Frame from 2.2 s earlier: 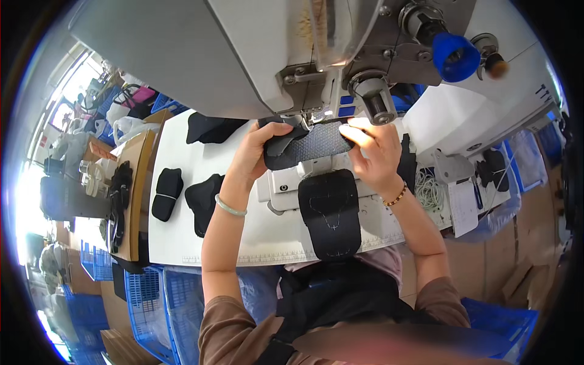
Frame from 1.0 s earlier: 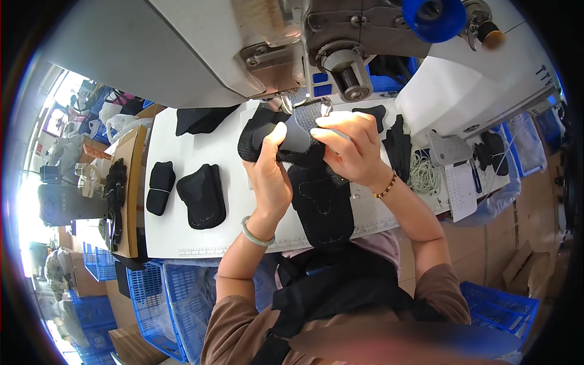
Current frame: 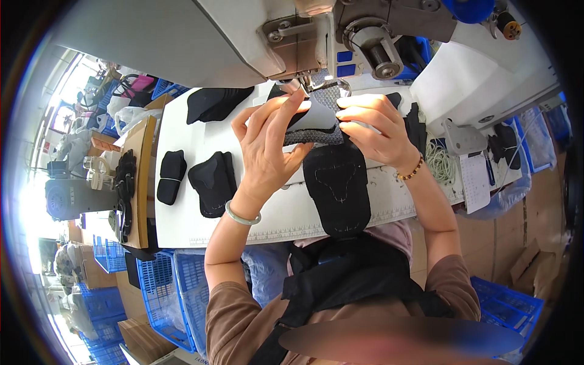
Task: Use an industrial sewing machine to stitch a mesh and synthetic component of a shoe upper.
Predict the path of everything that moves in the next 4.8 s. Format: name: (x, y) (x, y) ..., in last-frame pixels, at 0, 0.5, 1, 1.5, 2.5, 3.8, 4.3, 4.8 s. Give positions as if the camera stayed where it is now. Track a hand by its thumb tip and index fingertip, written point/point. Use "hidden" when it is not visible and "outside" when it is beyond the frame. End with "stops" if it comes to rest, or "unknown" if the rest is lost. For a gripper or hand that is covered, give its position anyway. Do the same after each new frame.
black mesh shoe piece with stitched overlay: (310, 115) (317, 108) (320, 112) (314, 112) (309, 107) (288, 122) (305, 131) (320, 125)
left hand: (307, 141)/(302, 94) (306, 133)/(317, 117) (307, 132)/(315, 117) (293, 118)/(303, 107) (286, 112)/(296, 101) (283, 121)/(292, 101) (280, 140)/(298, 114) (304, 144)/(313, 118)
right hand: (345, 132)/(344, 128) (347, 130)/(346, 124) (349, 133)/(345, 127) (333, 134)/(325, 126) (324, 118)/(321, 105) (326, 117)/(324, 102) (321, 148)/(318, 138) (340, 138)/(341, 136)

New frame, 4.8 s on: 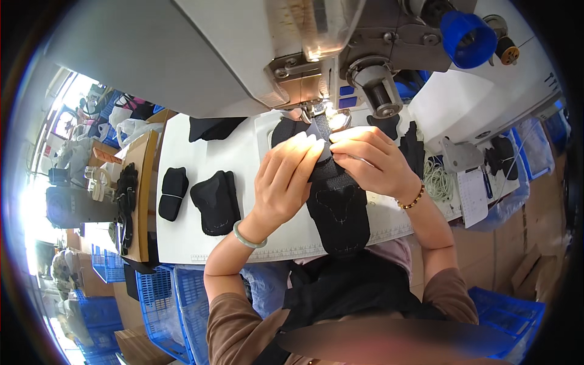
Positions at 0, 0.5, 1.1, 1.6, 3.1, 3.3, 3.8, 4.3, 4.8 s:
black mesh shoe piece with stitched overlay: (321, 149) (320, 148) (313, 141) (309, 131) (295, 149) (297, 151) (304, 150) (324, 149) (319, 145)
left hand: (305, 167)/(314, 142) (300, 161)/(310, 142) (297, 142)/(305, 130) (292, 137)/(294, 124) (283, 133)/(289, 120) (285, 133)/(291, 125) (291, 141)/(300, 136) (321, 151)/(321, 142) (312, 137)/(306, 123)
right hand: (340, 161)/(341, 160) (341, 161)/(340, 157) (336, 153)/(329, 144) (330, 145)/(324, 132) (323, 159)/(308, 146) (325, 161)/(309, 150) (338, 158)/(322, 146) (354, 154)/(343, 136) (358, 148)/(337, 135)

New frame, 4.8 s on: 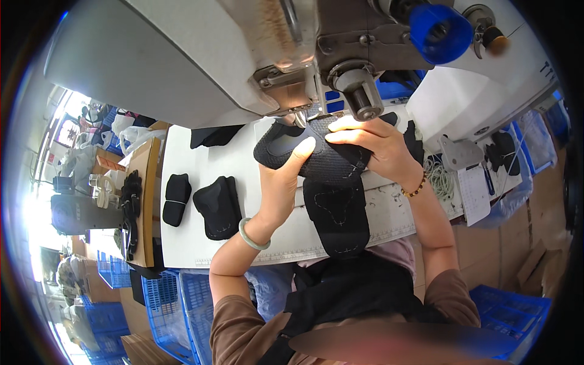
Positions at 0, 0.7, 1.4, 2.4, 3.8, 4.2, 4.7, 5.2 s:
black mesh shoe piece with stitched overlay: (315, 149) (306, 150) (293, 145) (304, 202) (220, 195) (205, 199) (221, 198) (217, 200)
black T-shaped synthetic overlay: (384, 125) (384, 125) (384, 125) (384, 125) (383, 123) (381, 123) (380, 122) (367, 164)
left hand: (307, 141)/(301, 127) (288, 129)/(291, 123) (250, 116)/(262, 113) (260, 182)/(265, 173) (234, 192)/(199, 179) (220, 194)/(192, 184) (243, 207)/(212, 187) (284, 207)/(266, 187)
right hand: (355, 150)/(332, 138) (343, 153)/(321, 141) (316, 151)/(316, 142) (307, 182)/(306, 184) (385, 129)/(389, 128) (386, 128)/(390, 126) (387, 128)/(389, 126) (372, 179)/(376, 176)

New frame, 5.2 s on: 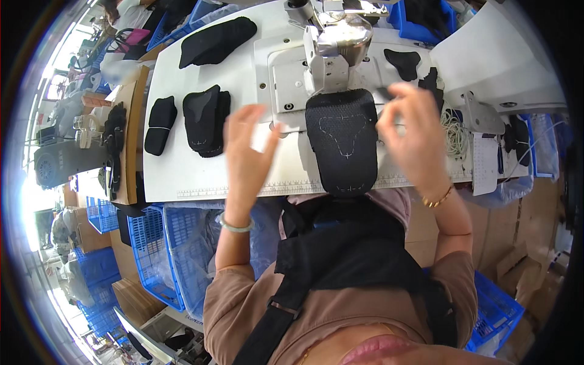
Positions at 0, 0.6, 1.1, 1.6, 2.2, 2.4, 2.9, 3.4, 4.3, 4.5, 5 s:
black mesh shoe piece with chalk markings: (343, 141) (344, 130) (331, 86) (329, 83) (333, 89) (335, 90) (334, 89) (336, 88) (315, 84) (308, 79) (322, 64)
black T-shaped synthetic overlay: (387, 94) (353, 119) (342, 74) (335, 71) (334, 73) (333, 73) (332, 66) (335, 65) (309, 56) (302, 52) (315, 40)
left hand: (280, 131)/(262, 107) (344, 129)/(343, 114) (328, 77)/(336, 69) (328, 79)/(333, 71) (327, 75)/(333, 70) (328, 74)/(331, 71) (327, 68)/(332, 66) (329, 70)/(333, 66) (303, 62)/(309, 58) (288, 56)/(297, 49) (298, 30)/(304, 27)
right hand: (389, 113)/(395, 110) (351, 142)/(358, 137) (354, 93)/(361, 90) (345, 86)/(354, 96) (356, 70)/(372, 61) (355, 67)/(369, 75) (355, 59)/(371, 72) (358, 59)/(367, 68) (346, 101)/(326, 98) (340, 96)/(316, 80) (346, 73)/(329, 51)

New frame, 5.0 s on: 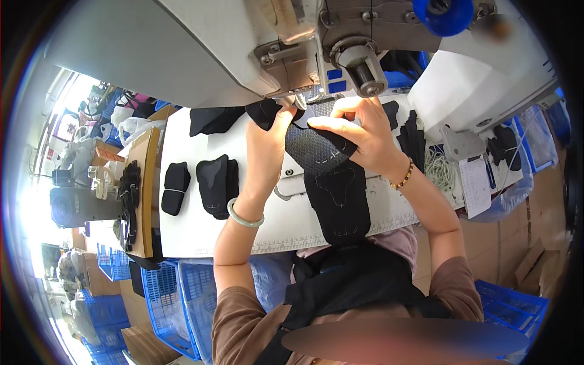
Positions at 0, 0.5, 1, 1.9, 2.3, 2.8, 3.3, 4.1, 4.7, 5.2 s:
black mesh shoe piece with chalk markings: (310, 135) (310, 133) (309, 134) (308, 128) (308, 127) (309, 122) (305, 127) (299, 130) (307, 132) (308, 130)
black T-shaped synthetic overlay: (301, 119) (302, 119) (302, 119) (295, 116) (283, 114) (280, 119) (280, 124) (286, 134) (302, 132) (309, 129)
left hand: (287, 108)/(292, 103) (289, 111)/(294, 103) (291, 114)/(295, 107) (289, 112)/(293, 102) (288, 112)/(293, 111) (298, 114)/(301, 108) (272, 111)/(286, 110) (288, 122)/(291, 123) (304, 129)/(304, 127) (288, 162)/(281, 136)
right hand: (331, 140)/(314, 125) (336, 145)/(311, 126) (337, 145)/(312, 125) (335, 140)/(315, 126) (338, 136)/(328, 119) (348, 129)/(334, 117) (348, 117)/(339, 109) (358, 114)/(352, 103) (353, 118)/(358, 114) (339, 127)/(339, 152)

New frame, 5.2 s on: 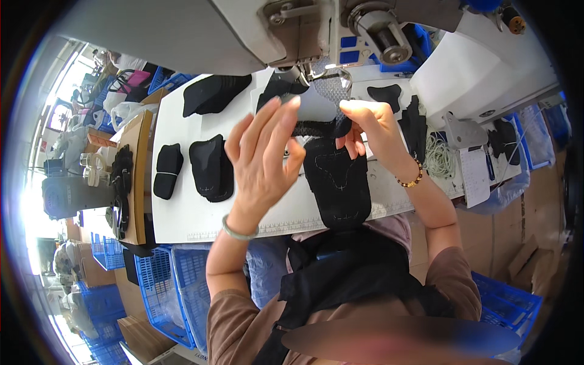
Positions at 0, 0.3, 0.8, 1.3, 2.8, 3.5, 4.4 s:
black mesh shoe piece with chalk markings: (310, 107) (311, 107) (321, 102) (321, 103) (306, 98) (310, 95) (297, 120)
black T-shaped synthetic overlay: (311, 107) (311, 108) (320, 105) (322, 105) (298, 93) (303, 93) (291, 117)
left hand: (288, 141)/(282, 112) (307, 132)/(297, 90) (309, 124)/(316, 107) (304, 119)/(313, 105) (282, 100)/(290, 89) (289, 109)/(296, 94) (283, 121)/(299, 98)
right hand: (344, 105)/(342, 131) (343, 107)/(339, 129) (360, 112)/(363, 104) (349, 119)/(345, 113) (324, 110)/(319, 96) (327, 114)/(321, 102) (330, 112)/(331, 96)

